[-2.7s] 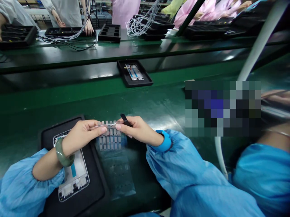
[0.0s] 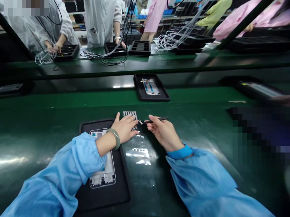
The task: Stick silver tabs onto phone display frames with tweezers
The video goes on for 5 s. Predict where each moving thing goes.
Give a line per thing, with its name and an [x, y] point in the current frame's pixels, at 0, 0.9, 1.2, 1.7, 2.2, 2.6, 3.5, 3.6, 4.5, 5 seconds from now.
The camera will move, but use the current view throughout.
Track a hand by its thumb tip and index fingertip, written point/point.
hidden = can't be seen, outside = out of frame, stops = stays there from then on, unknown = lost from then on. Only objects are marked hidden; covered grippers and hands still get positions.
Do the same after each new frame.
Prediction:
black tweezers: [156, 120] [117, 121] [112, 122] [108, 124] [108, 125] [107, 125] [108, 125] [107, 125] [104, 128] [104, 130]
clear sheet of silver tabs: [137, 148] [134, 136] [133, 132] stops
small silver tab: [140, 122] [99, 130] [97, 132] [94, 135] [95, 135] [94, 135] hidden hidden hidden hidden
left hand: [139, 131]/[140, 123] [97, 144]/[96, 135] [95, 152]/[94, 141] [95, 153]/[94, 144] [95, 153]/[94, 142] [95, 152]/[98, 140] stops
right hand: [148, 115]/[150, 119] [105, 121]/[110, 124] [101, 123]/[106, 124] [96, 126]/[102, 127] [96, 126]/[102, 127] [95, 127]/[101, 128] [97, 127]/[100, 126] [97, 128]/[100, 127] [94, 129]/[97, 129] [96, 131]/[97, 130]

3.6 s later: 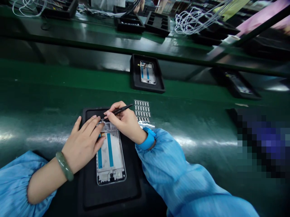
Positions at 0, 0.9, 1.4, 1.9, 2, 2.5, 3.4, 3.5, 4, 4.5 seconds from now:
black tweezers: [119, 111] [116, 113] [115, 115] [107, 121] [111, 116] [116, 113] [113, 112] [113, 112] [115, 113] [116, 111]
right hand: [107, 112]/[110, 112] [105, 114]/[107, 114] [107, 115]/[107, 115] [103, 118]/[101, 118] [104, 117]/[103, 117] [106, 115]/[108, 115] [102, 114]/[104, 114] [103, 113]/[105, 113] [105, 114]/[106, 115] [106, 112]/[109, 113]

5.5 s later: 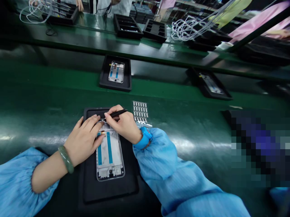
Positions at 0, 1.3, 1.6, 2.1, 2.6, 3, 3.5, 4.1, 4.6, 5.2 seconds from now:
black tweezers: [115, 114] [152, 96] [153, 103] [159, 105] [157, 104] [159, 104] [160, 103] [161, 104] [161, 112] [157, 112]
clear sheet of silver tabs: [142, 119] [142, 119] [142, 119] [142, 119] [142, 119] [142, 119] [142, 119] [142, 119] [142, 119] [143, 143]
black tray with phone frame: [110, 154] [109, 151] [83, 136] [43, 92] [53, 57] [56, 57] stops
black tray with phone frame: [116, 72] [116, 72] [116, 72] [116, 72] [116, 72] [116, 72] [108, 71] [108, 84] [112, 149] [109, 155]
left hand: [103, 134]/[104, 123] [135, 141]/[120, 133] [101, 125]/[97, 122] [66, 94]/[62, 94] [68, 77]/[62, 70] [97, 85]/[97, 84] [94, 90]/[94, 86] [95, 102]/[94, 99] [116, 164]/[123, 157] [144, 122]/[144, 114]
right hand: [106, 115]/[108, 115] [141, 89]/[141, 93] [147, 99]/[147, 101] [153, 101]/[153, 104] [152, 99]/[152, 102] [153, 99]/[153, 102] [154, 98]/[155, 101] [154, 100]/[155, 103] [154, 108]/[155, 111] [152, 108]/[153, 111]

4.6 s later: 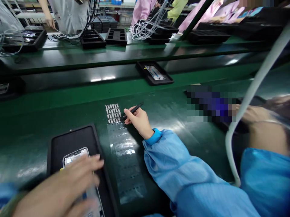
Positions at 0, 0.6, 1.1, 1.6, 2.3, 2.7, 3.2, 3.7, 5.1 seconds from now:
black tweezers: [132, 111] [130, 112] [129, 111] [112, 117] [94, 129] [92, 130] [92, 132] [90, 135] [90, 134]
clear sheet of silver tabs: [121, 148] [121, 149] [122, 149] [115, 122] stops
black tray with phone frame: [79, 172] [84, 175] stops
small silver tab: hidden hidden [119, 118] [94, 126] [75, 145] [74, 146] [77, 146] stops
left hand: [92, 186]/[100, 174] [120, 125]/[120, 117] [120, 125]/[121, 112] [98, 132]/[98, 135] [78, 149]/[78, 155] [71, 162]/[72, 156] [77, 165]/[79, 154] stops
right hand: [125, 109]/[128, 112] [123, 109]/[126, 111] [123, 109]/[126, 110] [105, 112]/[106, 115] [79, 134]/[85, 133] [79, 132]/[84, 135] [80, 137]/[86, 137] [77, 140]/[83, 140] [78, 139]/[83, 140]

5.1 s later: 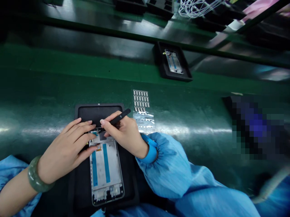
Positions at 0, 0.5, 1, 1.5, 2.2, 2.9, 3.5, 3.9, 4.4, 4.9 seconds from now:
black tweezers: [116, 119] [116, 120] [115, 120] [116, 121] [117, 120] [116, 125] [117, 122] [115, 125] [116, 132] [120, 124]
left hand: [94, 147]/[96, 138] [94, 147]/[96, 138] [93, 147]/[97, 138] [93, 145]/[100, 135] [95, 145]/[101, 132] [96, 145]/[102, 133] [96, 144]/[102, 133] [96, 144]/[102, 135] [97, 144]/[102, 133] [98, 144]/[103, 131]
right hand: [102, 122]/[105, 123] [101, 122]/[104, 123] [101, 122]/[104, 123] [102, 121]/[106, 123] [104, 122]/[105, 121] [104, 125]/[102, 123] [103, 123]/[102, 122] [102, 125]/[100, 124] [102, 128]/[99, 128] [105, 124]/[104, 123]

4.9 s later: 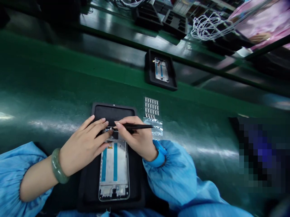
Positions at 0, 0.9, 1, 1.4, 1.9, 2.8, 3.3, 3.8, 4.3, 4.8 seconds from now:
black tweezers: [133, 127] [131, 129] [131, 129] [130, 134] [133, 125] [135, 123] [133, 129] [137, 127] [132, 129] [132, 129]
right hand: [118, 124]/[118, 123] [115, 128]/[115, 126] [115, 128]/[115, 126] [114, 132]/[114, 130] [118, 125]/[118, 122] [121, 121]/[120, 120] [118, 125]/[117, 124] [121, 124]/[121, 123] [118, 127]/[117, 124] [116, 127]/[116, 125]

